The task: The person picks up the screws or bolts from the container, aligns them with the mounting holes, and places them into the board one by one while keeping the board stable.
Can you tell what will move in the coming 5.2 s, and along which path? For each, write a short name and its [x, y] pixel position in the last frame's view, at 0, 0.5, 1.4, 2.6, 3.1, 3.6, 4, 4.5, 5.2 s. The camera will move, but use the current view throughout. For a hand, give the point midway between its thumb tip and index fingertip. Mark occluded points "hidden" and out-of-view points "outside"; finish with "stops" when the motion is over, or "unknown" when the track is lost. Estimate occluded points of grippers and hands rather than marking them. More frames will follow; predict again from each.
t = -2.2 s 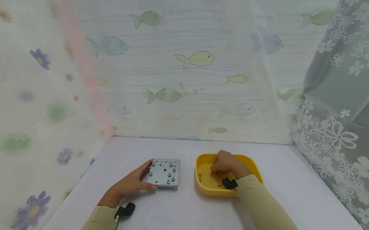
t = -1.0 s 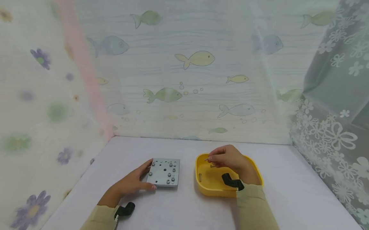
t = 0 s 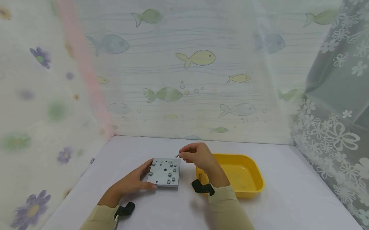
small silver screw: [178, 156] [167, 169] [158, 179] [157, 180] hidden hidden hidden hidden hidden
right hand: [178, 154] [167, 165] [158, 174] [156, 179] [155, 180] stops

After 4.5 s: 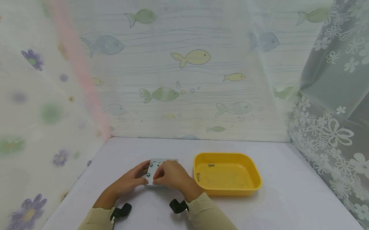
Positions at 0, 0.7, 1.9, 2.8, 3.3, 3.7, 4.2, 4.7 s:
long silver screw: [198, 176] [198, 176] [198, 176] [199, 178] [200, 179] [201, 179] [203, 177] [201, 167]
right hand: [153, 182] [153, 183] [191, 165] [198, 175] [200, 176] [201, 175] [203, 173] [201, 163]

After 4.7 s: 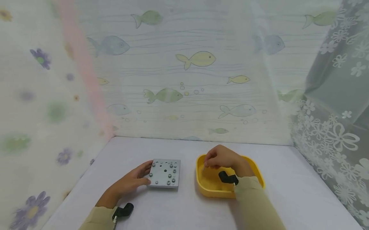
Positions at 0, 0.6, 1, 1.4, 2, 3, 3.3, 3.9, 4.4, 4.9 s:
long silver screw: [204, 168] [201, 158] [198, 149] [194, 148] [181, 156] [175, 163] [175, 164] [175, 165] stops
right hand: [203, 165] [201, 155] [199, 146] [195, 145] [182, 153] [174, 159] stops

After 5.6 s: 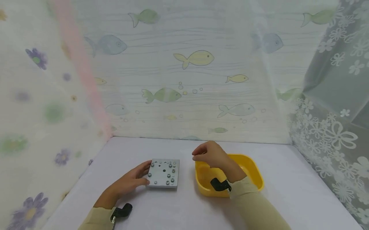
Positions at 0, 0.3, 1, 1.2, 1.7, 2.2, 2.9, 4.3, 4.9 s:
short silver screw: [213, 166] [213, 166] [211, 167] [211, 168] [210, 170] [209, 173] [205, 169] [173, 161] [167, 166]
right hand: [191, 157] [202, 160] [211, 167] [210, 168] [211, 170] [209, 173] [206, 168] [173, 158] [167, 163]

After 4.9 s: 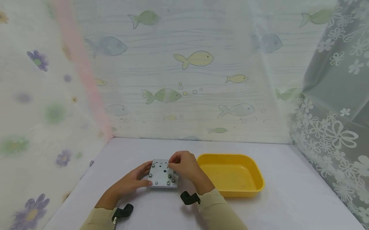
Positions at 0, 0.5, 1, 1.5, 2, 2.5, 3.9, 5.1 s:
right hand: [167, 164] [164, 168] [164, 170] [163, 171] [167, 167] [171, 161] [209, 173] [225, 188]

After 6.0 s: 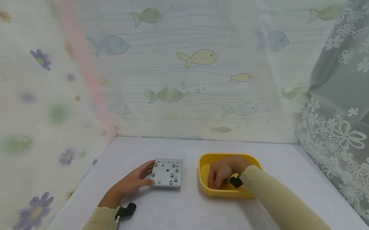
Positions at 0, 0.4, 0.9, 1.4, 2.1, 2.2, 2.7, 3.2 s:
thin silver screw: hidden hidden [202, 174] [183, 166] [171, 159] [170, 160] [167, 161] [166, 162]
right hand: [213, 190] [210, 187] [203, 171] [183, 162] [169, 155] [168, 156] [166, 158] [166, 161]

